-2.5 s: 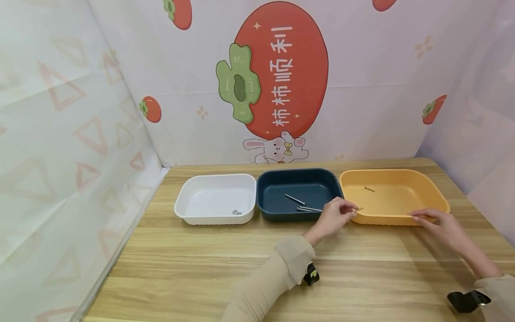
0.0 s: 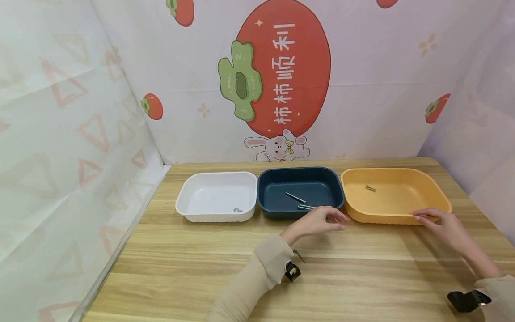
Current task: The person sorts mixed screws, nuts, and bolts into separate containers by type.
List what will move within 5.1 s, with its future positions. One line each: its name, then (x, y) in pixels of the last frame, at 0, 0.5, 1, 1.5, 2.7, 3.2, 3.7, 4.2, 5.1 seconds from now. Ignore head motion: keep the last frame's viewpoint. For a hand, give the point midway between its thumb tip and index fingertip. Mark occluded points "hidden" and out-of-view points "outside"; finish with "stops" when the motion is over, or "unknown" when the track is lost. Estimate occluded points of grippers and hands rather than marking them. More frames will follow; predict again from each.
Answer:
small dark screw: (299, 257) (299, 257) (299, 257) (299, 257) (299, 256) (300, 257) (303, 255) (308, 247) (320, 239)
left hand: (347, 227) (331, 231) (318, 240) (305, 248) (300, 257) (300, 257) (302, 255) (305, 249) (317, 240)

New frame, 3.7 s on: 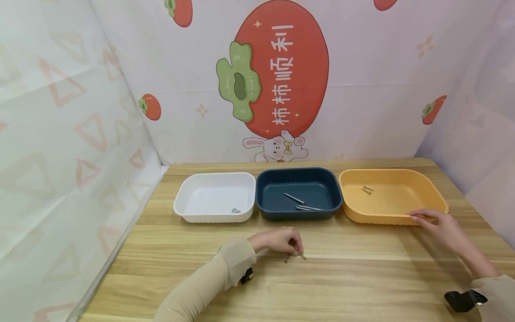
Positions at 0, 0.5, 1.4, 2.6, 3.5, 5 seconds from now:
small dark screw: (302, 256) (306, 248) (318, 240) (343, 228) (358, 213) (359, 187)
left hand: (300, 256) (304, 249) (315, 241) (342, 229) (356, 215) (359, 206)

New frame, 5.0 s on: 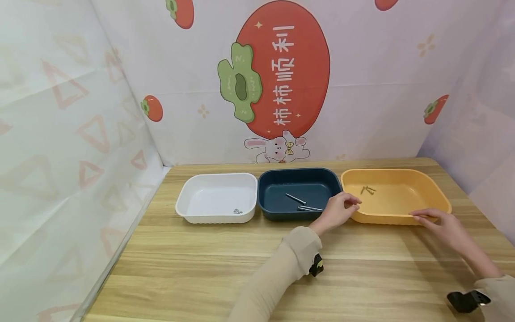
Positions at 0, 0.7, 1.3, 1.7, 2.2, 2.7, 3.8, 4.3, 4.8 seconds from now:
left hand: (361, 206) (349, 217) (336, 224) (328, 228) (314, 235) (303, 244) (293, 256) stops

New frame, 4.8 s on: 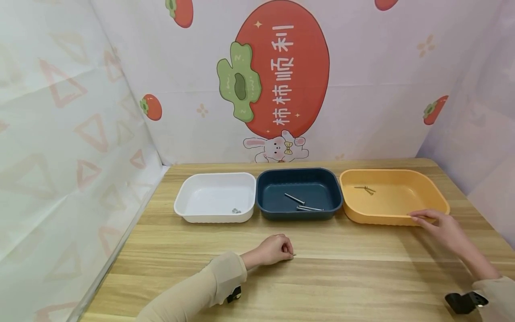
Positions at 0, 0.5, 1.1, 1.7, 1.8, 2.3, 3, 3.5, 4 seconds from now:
small dark screw: (292, 255) (294, 255) (311, 242) (332, 233) (335, 231) (349, 222) (362, 209) (366, 203) hidden
left hand: (292, 258) (294, 257) (312, 245) (333, 235) (336, 234) (350, 224) (363, 212) (368, 206) unknown

